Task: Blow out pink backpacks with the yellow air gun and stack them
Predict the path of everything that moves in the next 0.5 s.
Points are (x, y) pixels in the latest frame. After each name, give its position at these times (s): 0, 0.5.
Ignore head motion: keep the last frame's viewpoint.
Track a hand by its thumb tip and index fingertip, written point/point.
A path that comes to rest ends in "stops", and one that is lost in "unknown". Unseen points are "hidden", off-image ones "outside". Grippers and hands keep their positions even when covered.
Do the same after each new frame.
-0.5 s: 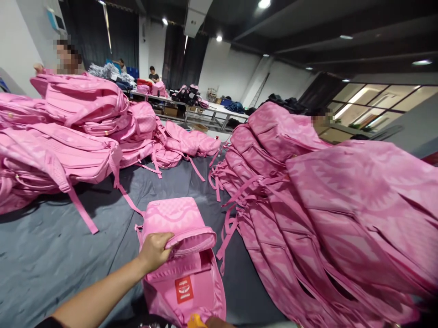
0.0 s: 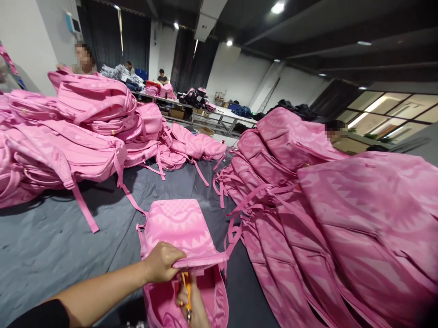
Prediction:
pink backpack: (181, 260) (178, 235)
yellow air gun: (186, 290) (199, 274)
left hand: (178, 260)/(183, 259) (183, 248)/(184, 247)
right hand: (192, 265)/(187, 286) (193, 269)/(194, 295)

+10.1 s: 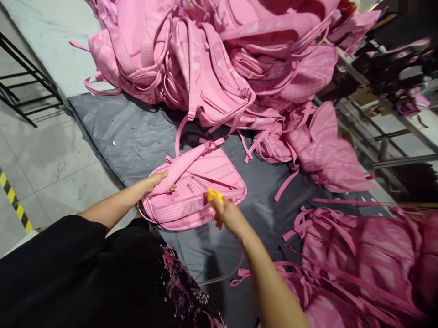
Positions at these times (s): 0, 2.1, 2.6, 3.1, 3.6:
pink backpack: (195, 189) (205, 193) (209, 194) (213, 192) (220, 189)
yellow air gun: (215, 199) (203, 271) (184, 242) (189, 244) (194, 251)
left hand: (169, 170)/(176, 182) (167, 184)/(169, 184) (176, 183)/(178, 190) (180, 178)/(188, 193) (186, 176)/(195, 193)
right hand: (217, 195)/(215, 197) (205, 279)/(206, 281) (181, 248)/(187, 243) (183, 248)/(188, 249) (188, 254)/(191, 256)

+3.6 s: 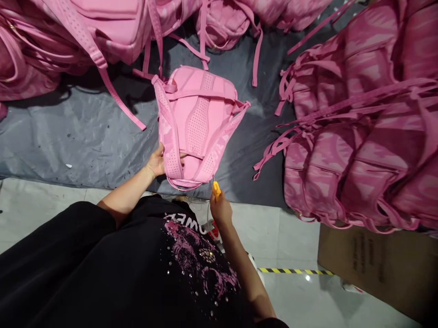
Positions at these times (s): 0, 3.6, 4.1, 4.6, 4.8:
pink backpack: (198, 126) (236, 158) (226, 154) (240, 153) (247, 151)
yellow air gun: (216, 190) (250, 191) (245, 213) (225, 189) (226, 188)
left hand: (161, 141)/(181, 149) (258, 148)/(241, 152) (237, 134)/(225, 143) (252, 138)/(235, 143) (255, 136)/(238, 140)
right hand: (213, 195)/(216, 194) (243, 196)/(244, 197) (241, 210)/(244, 217) (234, 181)/(221, 190) (233, 184)/(220, 193)

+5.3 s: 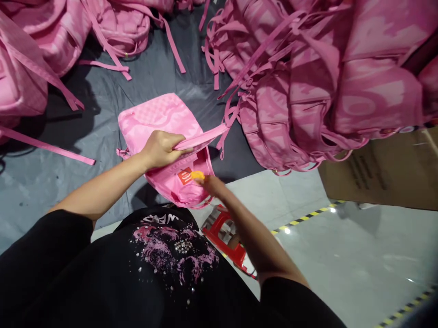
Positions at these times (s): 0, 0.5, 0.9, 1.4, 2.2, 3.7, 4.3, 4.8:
pink backpack: (168, 149) (169, 145) (170, 145) (168, 147) (172, 145) (164, 136) (165, 140) (164, 147)
yellow air gun: (198, 177) (218, 166) (215, 178) (227, 183) (221, 167) (104, 206) (106, 209) hidden
left hand: (186, 146)/(177, 150) (175, 132)/(167, 136) (176, 134)/(168, 138) (168, 121)/(157, 128) (164, 115)/(154, 119) (155, 135)/(147, 144) (155, 130)/(148, 139) (154, 120)/(144, 130)
right hand: (195, 180)/(202, 184) (212, 165)/(218, 179) (214, 175)/(216, 191) (223, 183)/(223, 194) (212, 165)/(211, 169) (192, 141)/(191, 144) (174, 188)/(169, 183) unknown

